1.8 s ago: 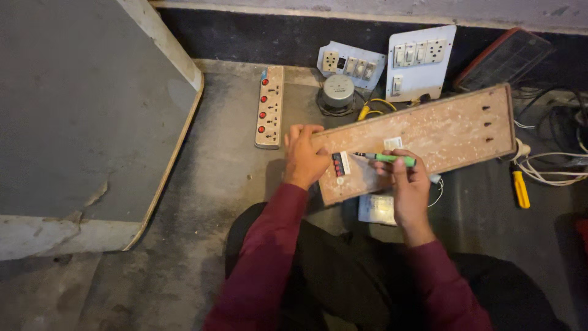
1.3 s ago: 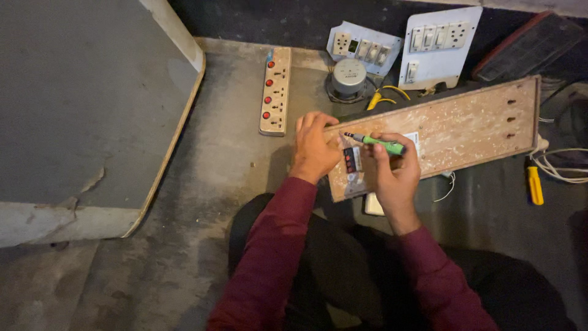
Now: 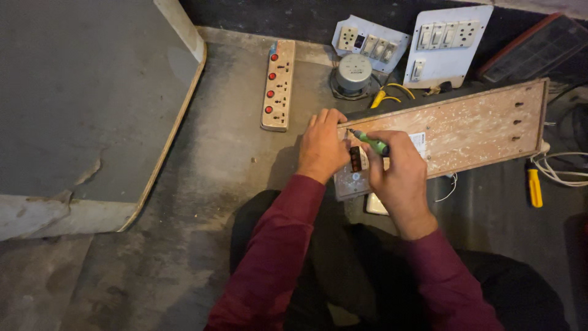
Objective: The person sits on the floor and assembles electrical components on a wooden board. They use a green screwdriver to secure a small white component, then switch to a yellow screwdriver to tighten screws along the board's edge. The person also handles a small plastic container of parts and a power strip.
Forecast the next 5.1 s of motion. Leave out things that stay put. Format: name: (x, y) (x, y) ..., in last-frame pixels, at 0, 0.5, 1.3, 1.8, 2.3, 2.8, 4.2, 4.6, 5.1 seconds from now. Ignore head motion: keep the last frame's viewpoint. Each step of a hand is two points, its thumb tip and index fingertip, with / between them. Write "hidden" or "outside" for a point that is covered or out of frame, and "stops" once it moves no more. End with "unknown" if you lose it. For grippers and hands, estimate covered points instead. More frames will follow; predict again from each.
wooden speaker box: (441, 137) (440, 137) (436, 133) (438, 127) (437, 127) (437, 126) (431, 113) stops
green screwdriver: (371, 142) (371, 139) (390, 157) (390, 168) (390, 171) (380, 175) (405, 181) hidden hidden
small clear plastic bit case: (378, 203) (378, 203) (378, 203) (378, 203) (378, 203) (378, 203) (397, 203) (383, 204) (388, 195)
left hand: (349, 143)/(342, 121) (352, 145)/(341, 120) (349, 139)/(341, 111) (350, 148)/(340, 102) (351, 147)/(340, 102) (351, 146)/(338, 100) (382, 213)/(387, 187) (384, 188)/(388, 166) (377, 203)/(389, 167)
right hand: (366, 144)/(374, 134) (362, 141)/(372, 132) (381, 156)/(388, 149) (380, 165)/(391, 162) (377, 167)/(389, 165) (374, 181)/(382, 167) (397, 184)/(402, 176) (386, 218)/(385, 185) (386, 206)/(390, 179)

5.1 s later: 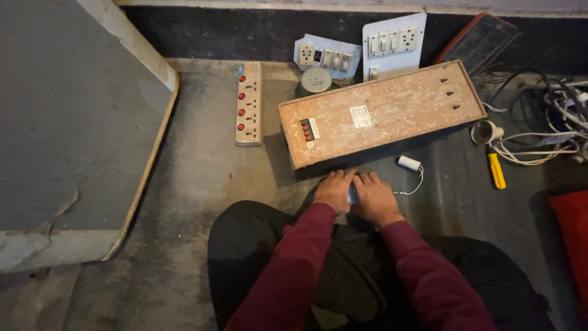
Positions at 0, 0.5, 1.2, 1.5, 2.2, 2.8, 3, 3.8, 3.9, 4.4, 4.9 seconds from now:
green screwdriver: hidden hidden hidden (373, 180) (377, 173) (376, 176) (387, 172) (376, 174) stops
small clear plastic bit case: (353, 195) (360, 191) (358, 191) (356, 190) (359, 182) (354, 182) stops
left hand: (347, 204)/(354, 169) (349, 200)/(352, 177) (345, 202)/(351, 175) (351, 184)/(351, 173) (342, 171)/(330, 184) (351, 180)/(350, 183) (341, 171)/(341, 178) (331, 188)/(330, 187) (331, 185)/(330, 186) stops
right hand: (355, 206)/(355, 180) (359, 195)/(355, 180) (354, 191)/(350, 176) (368, 186)/(364, 167) (391, 159)/(377, 171) (381, 164)/(373, 175) (398, 163)/(388, 168) (378, 164)/(371, 176) stops

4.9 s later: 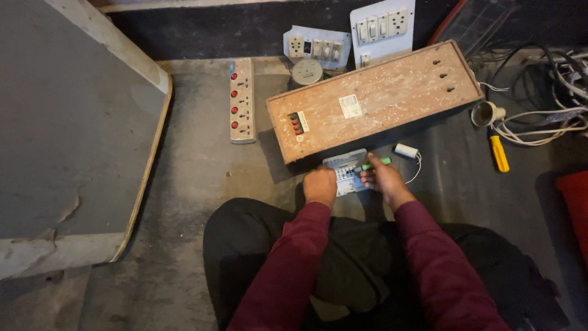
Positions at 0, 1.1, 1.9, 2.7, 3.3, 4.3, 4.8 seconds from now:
green screwdriver: (369, 165) (369, 165) (370, 165) (395, 158) (373, 168) (365, 216) (364, 198)
small clear plastic bit case: (346, 174) (347, 173) (348, 172) (353, 177) (358, 176) (357, 176) (362, 178)
left hand: (328, 176)/(327, 178) (331, 175)/(329, 175) (327, 174)/(328, 175) (338, 188)/(329, 173) (356, 194)/(358, 169) (371, 194)/(376, 175) (449, 184)/(457, 164)
right hand: (370, 154)/(365, 167) (370, 155)/(364, 166) (370, 155)/(364, 166) (384, 153)/(378, 158) (361, 180)/(374, 163) (409, 160)/(423, 151) (465, 156)/(483, 150)

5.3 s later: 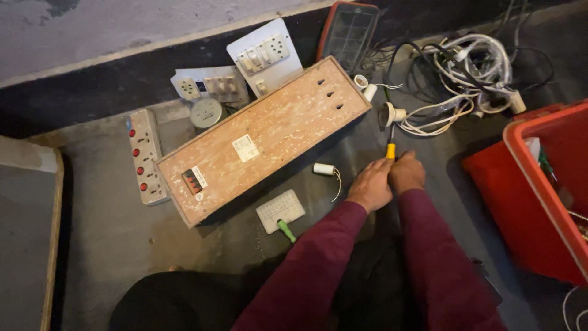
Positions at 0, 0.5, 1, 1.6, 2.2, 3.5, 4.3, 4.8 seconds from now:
yellow screwdriver: (390, 153) (392, 173) (281, 150) (271, 131) (271, 137) (294, 127) (274, 121) (244, 113)
left hand: (386, 179)/(391, 156) (370, 191)/(381, 157) (272, 181)/(261, 155) (265, 176)/(262, 157) stops
right hand: (391, 158)/(407, 158) (390, 174)/(391, 162) (300, 137)/(302, 131) (286, 117)/(294, 111) (287, 126)/(297, 120) (301, 120)/(311, 111) (277, 114)/(297, 103) (251, 121)/(262, 104)

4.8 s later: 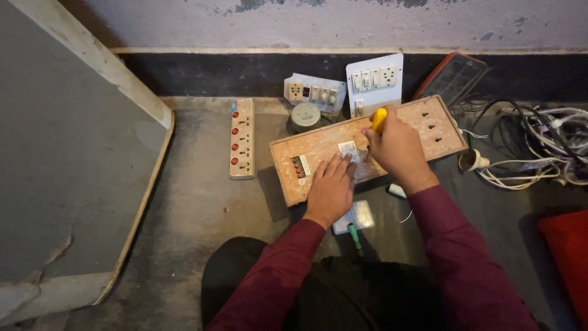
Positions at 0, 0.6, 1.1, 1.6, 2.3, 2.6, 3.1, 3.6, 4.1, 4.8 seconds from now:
yellow screwdriver: (378, 123) (395, 142) (389, 143) (388, 142) (375, 148) (385, 157) (397, 151) (401, 143) (404, 146) (403, 134)
left hand: (353, 182)/(354, 164) (330, 177)/(331, 156) (347, 186)/(348, 169) stops
right hand: (364, 131)/(379, 118) (383, 145)/(391, 135) (379, 146)/(388, 137) (380, 143)/(389, 133) (368, 155)/(373, 142) (369, 162)/(380, 152) (387, 148)/(402, 137) (428, 121)/(413, 129) (409, 142)/(427, 133) (404, 118)/(427, 113)

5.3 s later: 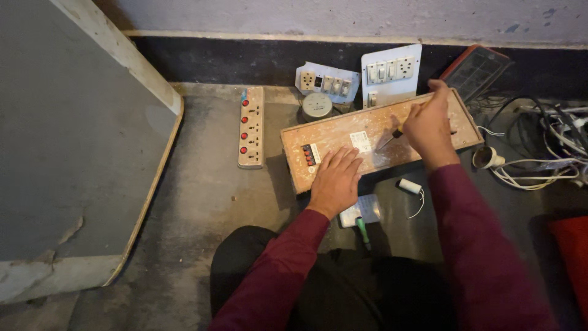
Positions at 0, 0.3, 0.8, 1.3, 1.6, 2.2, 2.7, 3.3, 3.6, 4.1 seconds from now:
wooden speaker box: (381, 143) (381, 143) (381, 143) (381, 143) (381, 143) (381, 143) (381, 143) (381, 143) (380, 142) (351, 153)
yellow screwdriver: (401, 131) (395, 121) (380, 103) (389, 133) (402, 139) (407, 131) (408, 130) (406, 130) (424, 139) (453, 156)
left hand: (359, 177)/(361, 160) (358, 176)/(360, 159) (358, 178)/(361, 160) (356, 180)/(360, 159) (357, 178)/(359, 160) (357, 177)/(359, 159) (358, 177)/(361, 159) (359, 176)/(361, 159) (359, 178)/(364, 166) (313, 182)/(314, 171)
right hand: (415, 105)/(436, 77) (398, 109)/(433, 64) (375, 112)/(380, 79) (377, 132)/(387, 119) (396, 130)/(404, 129) (421, 113)/(423, 117) (410, 124)/(422, 115) (402, 120)/(408, 116) (424, 129)/(428, 126) (460, 147)/(465, 141)

